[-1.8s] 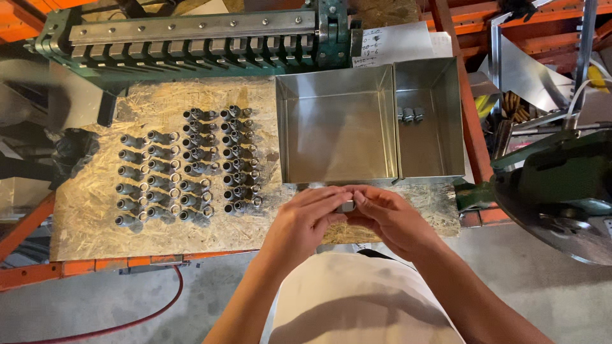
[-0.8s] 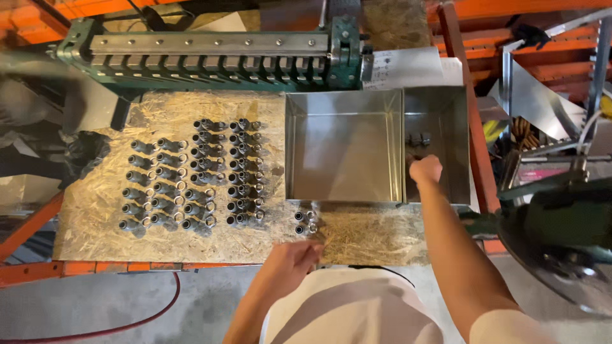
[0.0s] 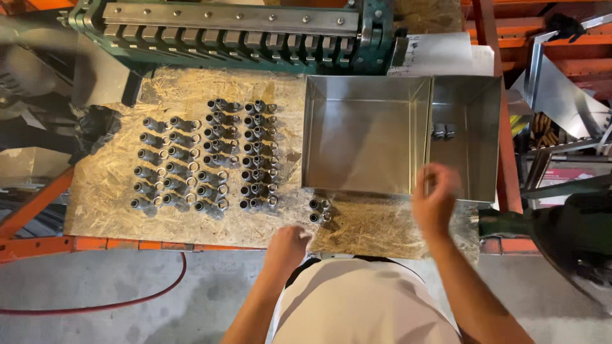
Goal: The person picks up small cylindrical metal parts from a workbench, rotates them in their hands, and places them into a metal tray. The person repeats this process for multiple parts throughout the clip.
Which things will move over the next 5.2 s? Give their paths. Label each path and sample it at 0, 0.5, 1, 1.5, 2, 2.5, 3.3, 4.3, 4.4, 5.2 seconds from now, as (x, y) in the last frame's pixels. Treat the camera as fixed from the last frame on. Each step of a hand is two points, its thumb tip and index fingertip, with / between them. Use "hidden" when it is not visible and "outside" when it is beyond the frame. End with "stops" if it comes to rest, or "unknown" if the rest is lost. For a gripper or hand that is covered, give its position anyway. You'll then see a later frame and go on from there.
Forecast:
gray cylindrical fitting: (316, 218) (316, 214) (293, 237) (309, 228) (339, 212) (339, 223) (343, 225) (344, 213) (343, 212) (356, 215)
silver locknut ring: (327, 217) (333, 217) (338, 217) (342, 217) (354, 211) (349, 223) (356, 225) (357, 215) (356, 214) (367, 216)
left hand: (310, 237)/(305, 232) (319, 223)/(313, 220) (308, 239)/(299, 239) (311, 233)/(307, 220) (339, 214)/(337, 197) (339, 211)/(340, 210) (344, 238)/(344, 210) (347, 229)/(344, 202) (345, 227)/(343, 201) (355, 224)/(359, 206)
right hand: (420, 171)/(425, 170) (330, 223)/(326, 210) (326, 221)/(327, 214) (340, 228)/(341, 215) (354, 225)/(356, 201) (353, 231)/(353, 214) (361, 228)/(358, 209) (383, 206)/(365, 191) (379, 204)/(361, 187) (367, 213)/(357, 202)

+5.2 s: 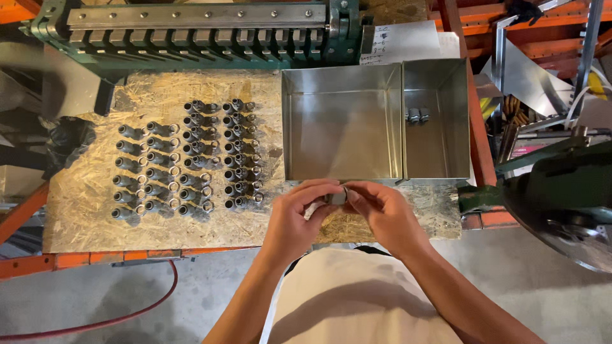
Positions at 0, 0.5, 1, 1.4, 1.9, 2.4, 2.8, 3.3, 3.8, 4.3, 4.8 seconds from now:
gray cylindrical fitting: (337, 197) (354, 207) (347, 200) (349, 200) (421, 140) (415, 134) (409, 129) (409, 129) hidden hidden hidden
silver locknut ring: (346, 195) (363, 206) (357, 198) hidden hidden hidden hidden hidden hidden hidden hidden
gray cylindrical fitting: (298, 197) (298, 197) (298, 197) (298, 197) (298, 197) (298, 197) (293, 193) (283, 217) (273, 210) (270, 196) (256, 211)
silver locknut ring: (309, 196) (309, 196) (309, 196) (309, 196) (309, 196) (309, 196) (309, 198) (310, 199) (311, 201) (290, 196) (269, 214)
left hand: (336, 206)/(339, 188) (353, 215)/(358, 200) (348, 207)/(352, 189) (358, 208)/(346, 187) (336, 223)/(334, 213) (296, 217)/(294, 209) (300, 205)/(299, 196) (289, 223)/(285, 210) (278, 216)/(274, 203) (270, 204)/(274, 190) (254, 200)/(266, 211)
right hand: (348, 196)/(338, 187) (364, 186)/(358, 221) (361, 195)/(352, 220) (351, 210)/(347, 186) (411, 137)/(417, 140) (409, 125)/(421, 119) (312, 206)/(305, 196) (305, 205)/(304, 193) (304, 212)/(311, 200) (285, 214)/(289, 191) (269, 226)/(259, 210)

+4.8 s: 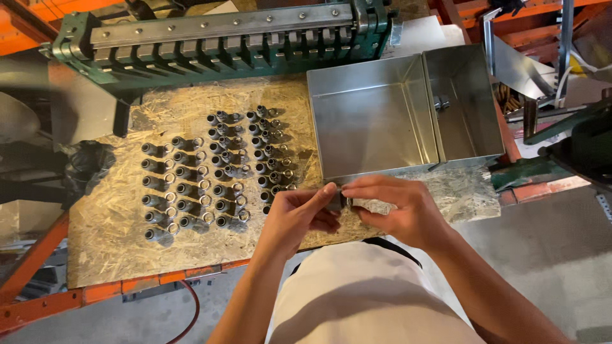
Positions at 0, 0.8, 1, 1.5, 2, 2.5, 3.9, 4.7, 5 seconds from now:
gray cylindrical fitting: (334, 200) (342, 201) (336, 192) (333, 191) (328, 188) (338, 199) (434, 126) (443, 107) hidden
silver locknut ring: (348, 201) (355, 201) (351, 192) (347, 190) (340, 187) (348, 197) hidden hidden hidden
left hand: (334, 188)/(338, 200) (347, 213)/(342, 188) (341, 206)/(335, 180) (337, 202)/(332, 179) (335, 200)/(330, 179) (344, 211)/(339, 187) (367, 226)/(365, 226) (350, 231)/(350, 230) (290, 250)/(293, 253)
right hand: (353, 211)/(346, 194) (361, 188)/(353, 196) (364, 181)/(350, 180) (372, 175)/(353, 159) (363, 189)/(359, 156) (350, 206)/(347, 184) (427, 124)/(439, 127) (425, 157)/(422, 154) (335, 210)/(333, 204)

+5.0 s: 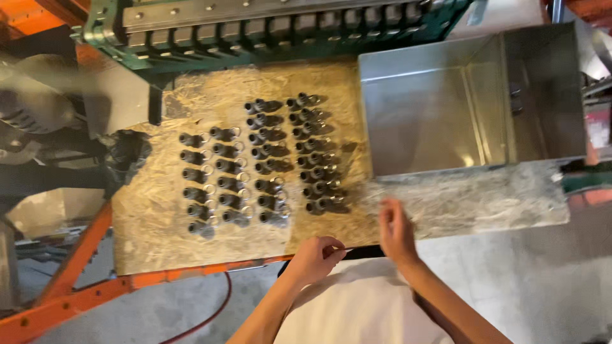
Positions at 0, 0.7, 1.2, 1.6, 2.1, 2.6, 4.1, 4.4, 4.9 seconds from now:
gray threaded fitting body: (322, 204) (322, 204) (320, 199) (317, 198) (320, 207) (313, 200) (333, 192) stops
silver locknut ring: (338, 198) (338, 198) (338, 198) (338, 198) (337, 200) (335, 201) (347, 188) (343, 188) (342, 187)
left hand: (342, 253)/(344, 255) (321, 245)/(323, 242) (320, 216)/(318, 206) (322, 207)/(320, 198) (322, 215)/(313, 200) (314, 208)/(306, 192) (335, 205)/(330, 181) (331, 203)/(325, 178) (329, 206)/(322, 179)
right hand: (387, 210)/(384, 203) (331, 236)/(334, 233) (352, 227)/(346, 212) (355, 218)/(350, 208) (335, 208)/(332, 195) (330, 219)/(332, 205) (351, 184)/(347, 184) (363, 181)/(346, 177) (369, 186)/(358, 152)

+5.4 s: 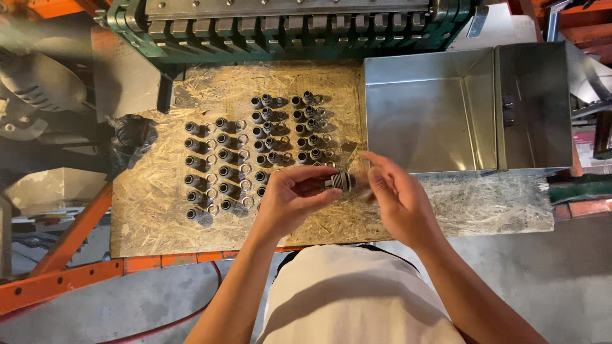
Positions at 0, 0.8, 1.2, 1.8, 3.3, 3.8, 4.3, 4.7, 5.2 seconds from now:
gray threaded fitting body: (339, 182) (344, 188) (343, 190) (371, 203) (362, 201) (366, 197) (363, 200) (370, 197) (364, 197)
silver locknut ring: (348, 182) (352, 188) (352, 190) (376, 203) (368, 201) (371, 197) (369, 200) (376, 197) (370, 197)
dark gray cap nut: hidden hidden hidden (307, 202) (348, 200) (351, 197) stops
left hand: (341, 195)/(335, 172) (345, 201)/(343, 177) (342, 202)/(345, 179) (308, 213)/(309, 207) (348, 209)/(349, 190) (350, 213)/(353, 172) (351, 205)/(352, 183) (355, 217)/(353, 171) (355, 205)/(355, 185)
right hand: (370, 171)/(361, 150) (356, 188)/(352, 178) (355, 191)/(351, 180) (374, 205)/(371, 191) (362, 215)/(364, 191) (367, 210)/(368, 182) (367, 211)/(369, 182) (368, 207)/(371, 179) (365, 210)/(367, 182)

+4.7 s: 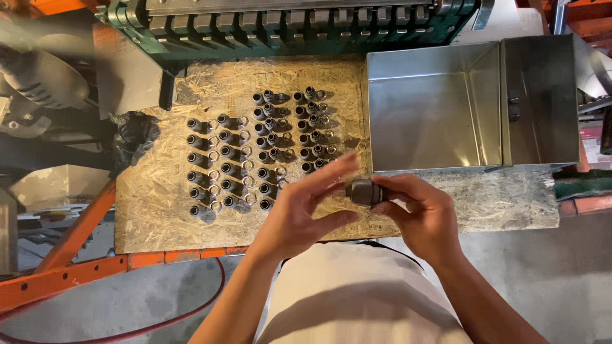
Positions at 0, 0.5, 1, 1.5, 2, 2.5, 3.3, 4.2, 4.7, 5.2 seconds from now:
gray threaded fitting body: (374, 193) (368, 193) (370, 191) (364, 190) (382, 138) (382, 94) hidden hidden hidden hidden
dark gray cap nut: (361, 192) (357, 193) (360, 193) (356, 191) (376, 135) (378, 93) hidden hidden hidden hidden
gray threaded fitting body: (322, 177) (322, 177) (322, 177) (322, 177) (322, 177) (322, 177) (322, 177) (320, 190) (329, 190) (331, 183)
left hand: (359, 214)/(357, 167) (359, 201)/(359, 181) (364, 207)/(367, 180) (357, 197)/(358, 174) (335, 178)/(323, 163) (298, 239)/(304, 233) (314, 212)/(310, 203) (317, 199)/(311, 188) (321, 204)/(314, 183) (319, 188)/(322, 171)
right hand: (372, 204)/(375, 175) (369, 206)/(371, 178) (373, 201)/(372, 175) (365, 204)/(366, 177) (375, 143)/(378, 132) (388, 97)/(386, 97) (371, 183)/(371, 181) (333, 179)/(334, 166) (333, 180)/(340, 177) (339, 199)/(338, 181)

